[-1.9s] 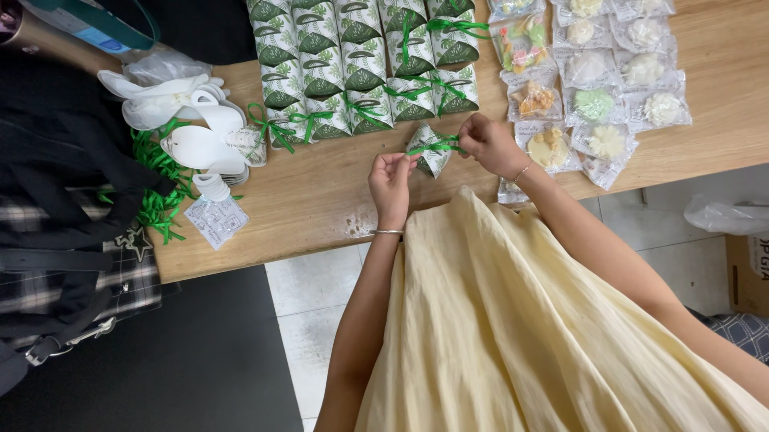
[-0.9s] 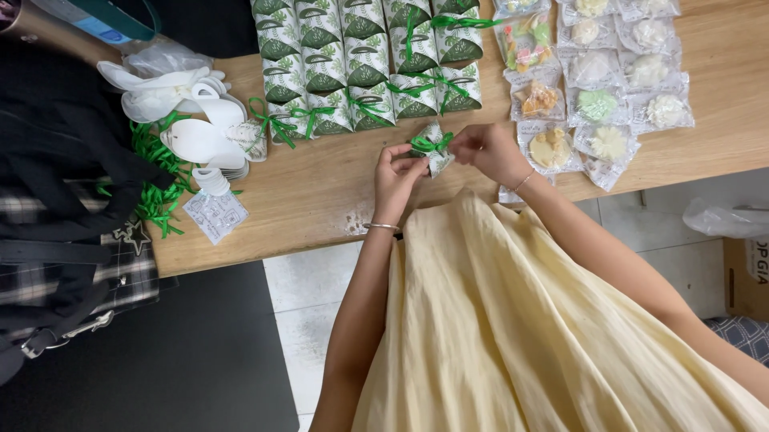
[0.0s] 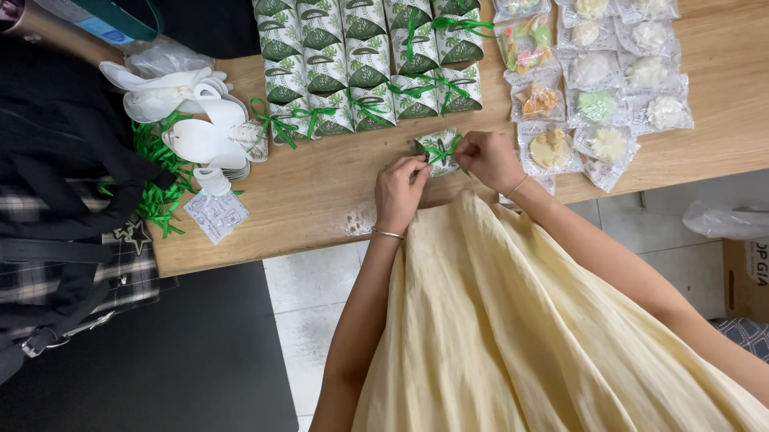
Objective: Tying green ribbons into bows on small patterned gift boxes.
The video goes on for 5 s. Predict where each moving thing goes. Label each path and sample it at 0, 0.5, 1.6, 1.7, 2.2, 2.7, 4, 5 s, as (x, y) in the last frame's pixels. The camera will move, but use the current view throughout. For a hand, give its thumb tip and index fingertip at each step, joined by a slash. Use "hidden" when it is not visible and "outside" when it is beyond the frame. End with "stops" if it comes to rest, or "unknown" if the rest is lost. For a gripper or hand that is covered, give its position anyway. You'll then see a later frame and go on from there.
small green-and-white patterned gift box with green ribbon: (439, 152) (436, 153) (434, 152) (433, 151) (435, 152) (427, 152) (425, 151) (421, 149)
left hand: (429, 168)/(423, 169) (445, 167)/(422, 143) (412, 151)/(416, 153) (410, 151)/(415, 155) (413, 154)/(412, 153) (420, 173)/(409, 160) (415, 150)/(413, 152) (411, 163)/(407, 161)
right hand: (457, 157)/(459, 154) (460, 152)/(454, 135) (456, 138)/(455, 134) (457, 137)/(456, 134) (462, 136)/(462, 131) (448, 141)/(448, 120) (423, 124)/(434, 115) (441, 120)/(449, 109)

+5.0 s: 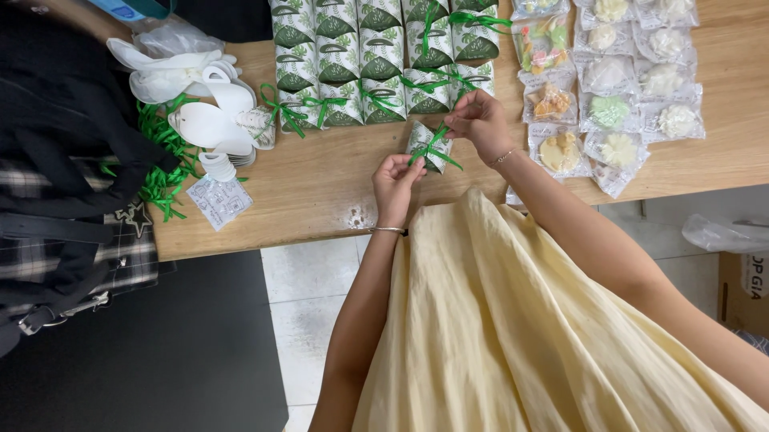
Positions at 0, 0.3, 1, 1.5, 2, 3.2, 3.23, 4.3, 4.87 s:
left hand: (419, 160)/(415, 158) (425, 163)/(412, 154) (430, 170)/(418, 162) (429, 137)/(416, 131) (401, 135)/(402, 144) (396, 141)/(404, 147) (395, 143)/(404, 147) (416, 159)/(413, 159) (405, 173)/(402, 173)
right hand: (451, 118)/(460, 107) (446, 143)/(441, 108) (439, 153)/(428, 132) (443, 129)/(443, 121) (452, 133)/(454, 123) (462, 130)/(467, 124) (464, 130)/(467, 122) (428, 160)/(418, 128) (429, 155)/(422, 131)

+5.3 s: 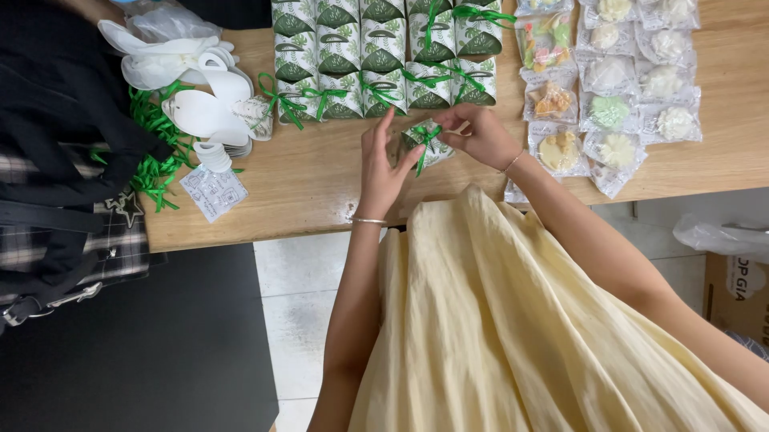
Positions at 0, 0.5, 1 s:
left hand: (423, 147)/(392, 109) (411, 132)/(409, 142) (407, 134)/(410, 140)
right hand: (441, 138)/(437, 122) (451, 130)/(451, 126) (460, 129)/(453, 125)

